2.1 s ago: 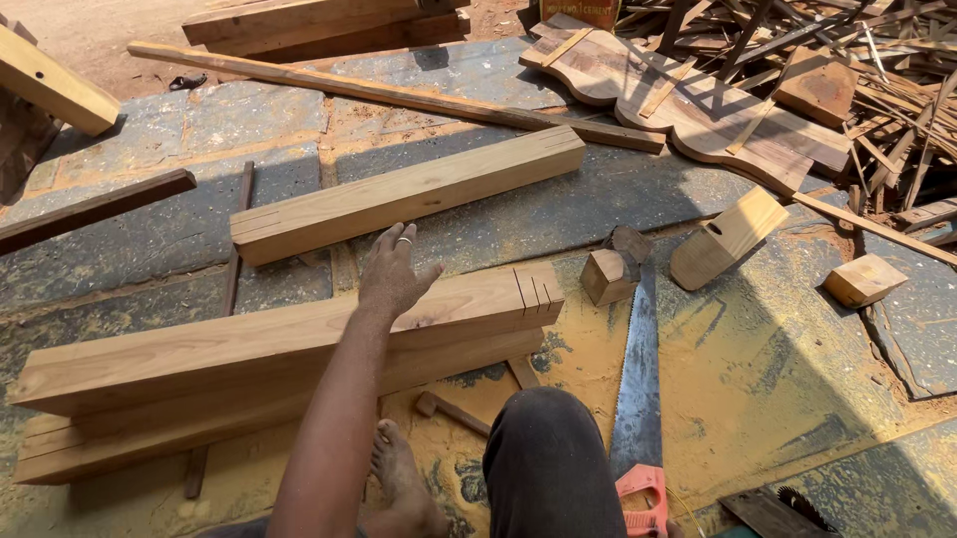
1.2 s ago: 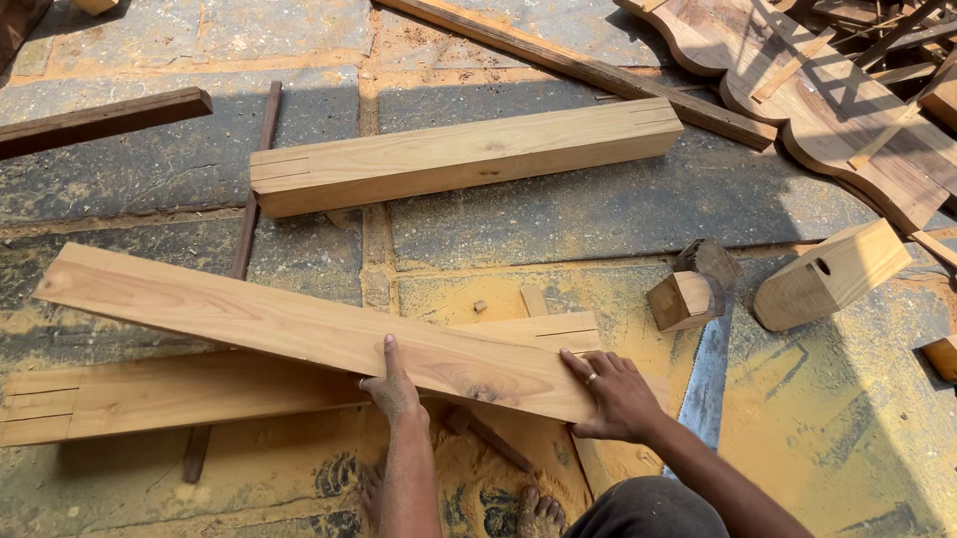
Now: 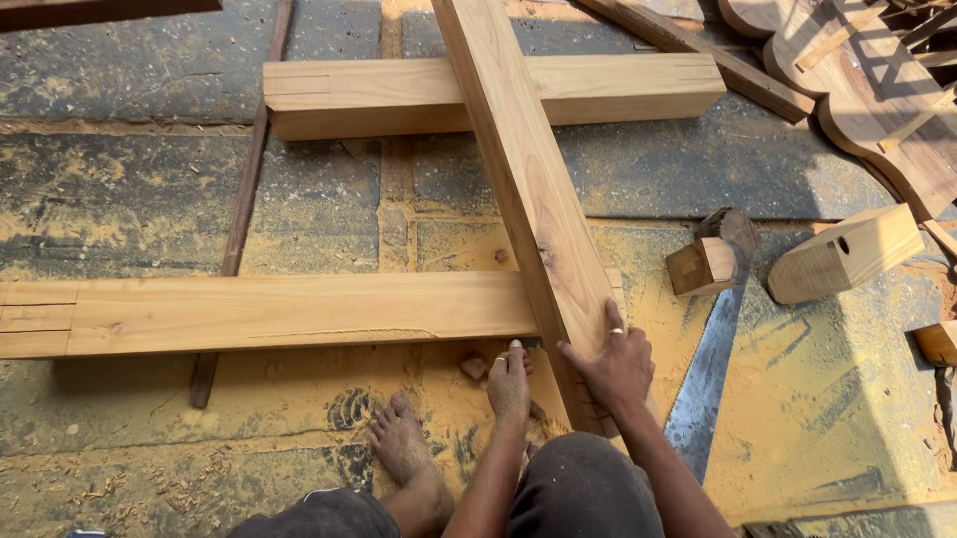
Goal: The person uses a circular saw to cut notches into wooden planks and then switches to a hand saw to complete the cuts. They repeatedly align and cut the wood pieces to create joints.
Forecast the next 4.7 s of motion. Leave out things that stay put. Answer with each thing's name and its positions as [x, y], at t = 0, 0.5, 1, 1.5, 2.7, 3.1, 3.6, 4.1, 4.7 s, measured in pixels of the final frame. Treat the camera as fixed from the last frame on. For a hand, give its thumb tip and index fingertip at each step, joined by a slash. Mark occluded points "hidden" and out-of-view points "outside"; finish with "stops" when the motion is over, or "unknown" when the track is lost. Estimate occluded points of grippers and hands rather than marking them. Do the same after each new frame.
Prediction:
light wooden beam with notched end: [535, 194] [544, 213] [568, 241] [569, 250] [548, 278] stops
teal circular saw: [800, 532] [800, 532] [800, 532] [800, 532] outside outside outside outside outside
left hand: [528, 335]/[523, 336] [544, 349]/[544, 346] [578, 374]/[537, 330] [584, 357]/[540, 317] [516, 351]/[499, 340] [472, 370]/[458, 363] [432, 359]/[424, 357] [424, 352]/[418, 352] [424, 338]/[423, 336]
right hand: [559, 344]/[612, 296] [574, 290]/[604, 257] [617, 335]/[611, 324] [619, 324]/[616, 316] outside outside outside outside outside

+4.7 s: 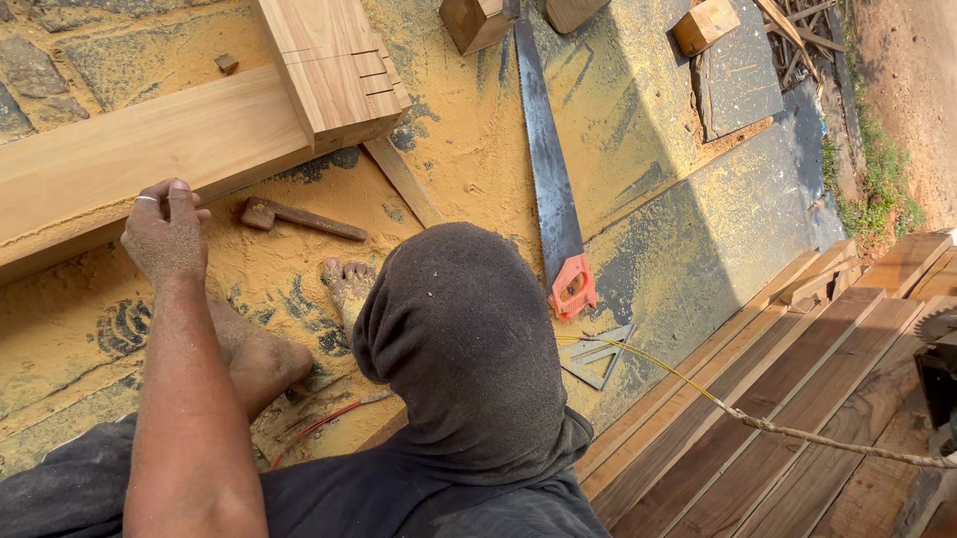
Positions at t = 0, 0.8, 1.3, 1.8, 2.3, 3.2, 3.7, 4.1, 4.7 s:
light wooden beam with notched end: [329, 67] outside outside outside outside outside outside outside outside
teal circular saw: [941, 381] [497, 150] [420, 144] [392, 147] [382, 144] [368, 136] [357, 128] [341, 117] [343, 99]
left hand: [179, 184]/[181, 185] [339, 119]/[316, 118] [335, 102]/[315, 106] [336, 98]/[317, 102] [337, 95]/[320, 99] stops
right hand: [910, 428]/[907, 418] [565, 119]/[554, 109] [531, 82]/[492, 111] [523, 69]/[480, 99] [519, 64]/[479, 93] [517, 62]/[487, 96] [509, 42]/[479, 79] [498, 31]/[472, 67] [496, 9]/[470, 48]

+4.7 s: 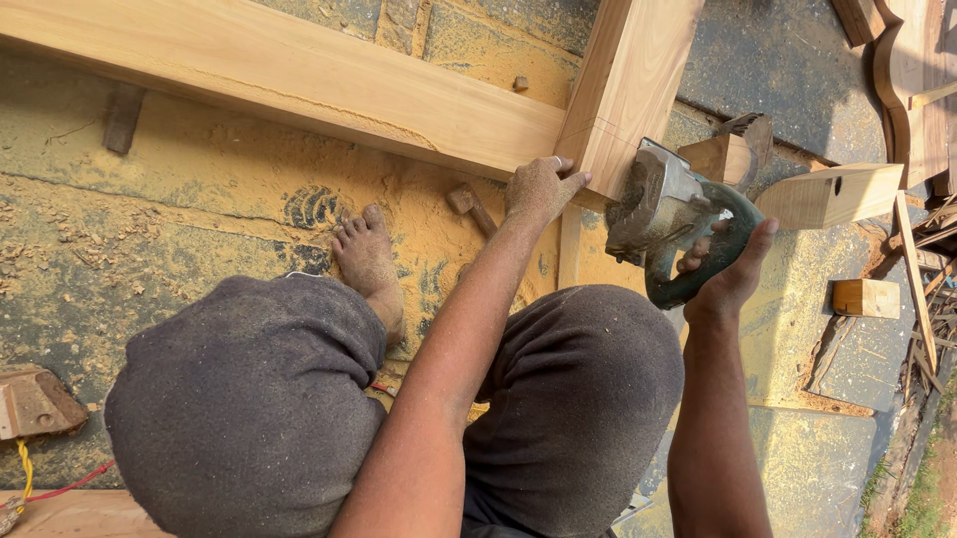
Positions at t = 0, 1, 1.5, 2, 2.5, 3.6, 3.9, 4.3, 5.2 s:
light wooden beam with notched end: [631, 87] [633, 83] [633, 84] [636, 118] [636, 118] [610, 120] [613, 115] [614, 117] [616, 89]
teal circular saw: [677, 220] [686, 198] [681, 211] [661, 264] [657, 254] [637, 236] [639, 232] [644, 231] [643, 217]
left hand: [590, 177]/[567, 166] [590, 178]/[567, 167] [585, 175]/[566, 165] [559, 173]/[552, 176] [549, 177]/[547, 170] [563, 194]/[579, 171] stops
right hand: [775, 227]/[720, 229] [783, 196]/[728, 200] [726, 209]/[718, 206] [735, 268]/[704, 265] [745, 269]/[694, 263] [729, 264]/[697, 249] [732, 259]/[698, 248] [731, 257]/[703, 244] [732, 231]/[693, 239]

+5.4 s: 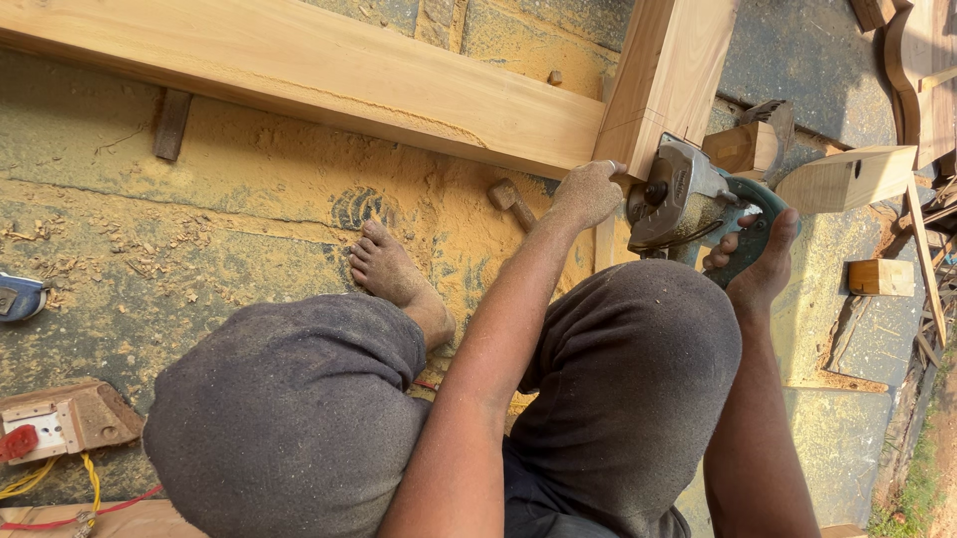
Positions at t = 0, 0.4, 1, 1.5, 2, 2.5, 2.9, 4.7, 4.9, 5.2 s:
light wooden beam with notched end: [668, 81] [672, 73] [678, 54] [683, 50] [683, 53] [682, 51] [693, 48] [767, 19] [767, 7] outside
teal circular saw: [698, 209] [699, 203] [704, 195] [708, 190] [708, 186] [706, 186] [707, 196] [651, 354] stops
left hand: [606, 195]/[621, 169] [606, 196]/[620, 171] [606, 199]/[620, 178] [607, 199]/[619, 178] [602, 203]/[616, 180] [600, 203]/[614, 179] [568, 185]/[575, 158] [569, 179]/[561, 174] [557, 198]/[541, 201] [543, 204]/[537, 221]
right hand: [796, 217]/[748, 227] [798, 209]/[750, 221] [803, 194]/[755, 209] [803, 182]/[757, 198] [803, 177]/[755, 187] [798, 178]/[751, 194] [797, 192]/[748, 200] [756, 390]/[747, 397] [653, 267]/[689, 251] [579, 200]/[649, 170]

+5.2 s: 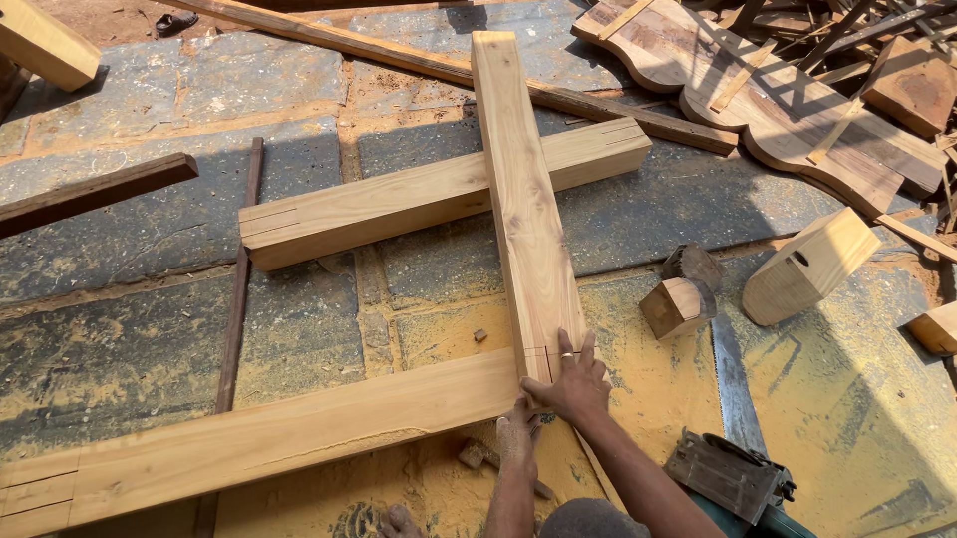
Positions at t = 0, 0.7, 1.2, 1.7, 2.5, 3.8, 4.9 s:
light wooden beam with notched end: [526, 209] [530, 212] [543, 242] [530, 238] [550, 296] [536, 273] [522, 276]
teal circular saw: [733, 484] [733, 484] [733, 484] [733, 484] [733, 484] [733, 484] [710, 474]
left hand: [523, 393]/[533, 406] [510, 359]/[495, 356] [499, 382]/[499, 400] [486, 381]/[473, 392] [503, 389]/[480, 384] [534, 358]/[502, 354] [525, 357]/[507, 356]
right hand: [524, 385]/[566, 329] [541, 350]/[551, 360] [503, 347]/[558, 298] [504, 351]/[554, 306] [530, 417]/[539, 411] [569, 344]/[576, 331] [780, 488]/[742, 506]

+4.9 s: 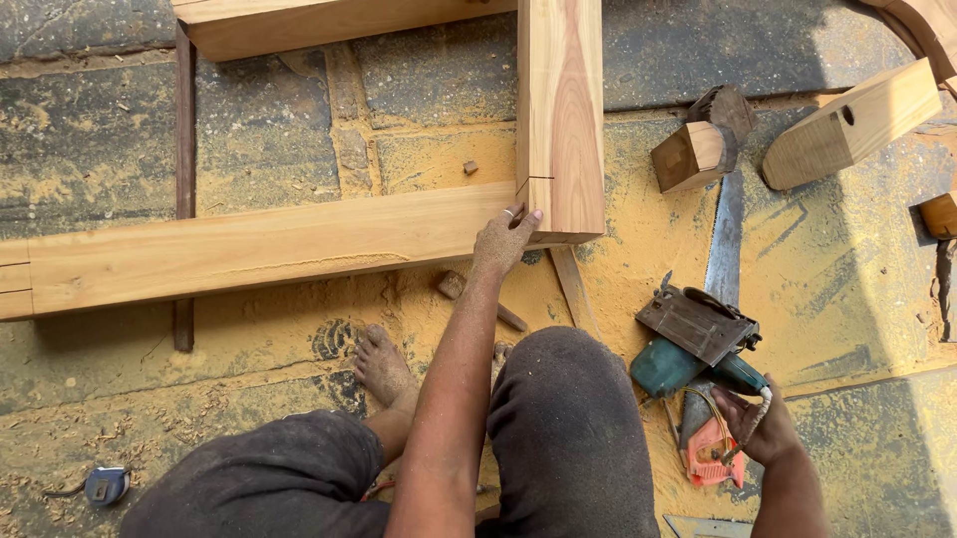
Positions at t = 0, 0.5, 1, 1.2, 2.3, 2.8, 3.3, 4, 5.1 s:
light wooden beam with notched end: [561, 108] [555, 101] [555, 87] [554, 84] [551, 98] [549, 96] [547, 93] [543, 89] [563, 90]
teal circular saw: [695, 342] [692, 331] [705, 300] [686, 287] [635, 251] [638, 243] [633, 241] [622, 237] [653, 251]
left hand: [541, 208]/[519, 205] [536, 207]/[518, 205] [539, 199]/[524, 199] [538, 196]/[523, 196] [542, 191]/[530, 191] [547, 190]/[533, 188] [544, 189]/[532, 187] [549, 190]/[534, 188] [559, 199]/[544, 197]
right hand: [762, 363]/[717, 372] [741, 357]/[732, 354] [756, 307]/[754, 288] [731, 271]/[724, 258] [668, 259]/[668, 238] [675, 255]/[677, 235] [671, 252]/[673, 233] [662, 262]/[667, 244] [682, 260]/[683, 246]

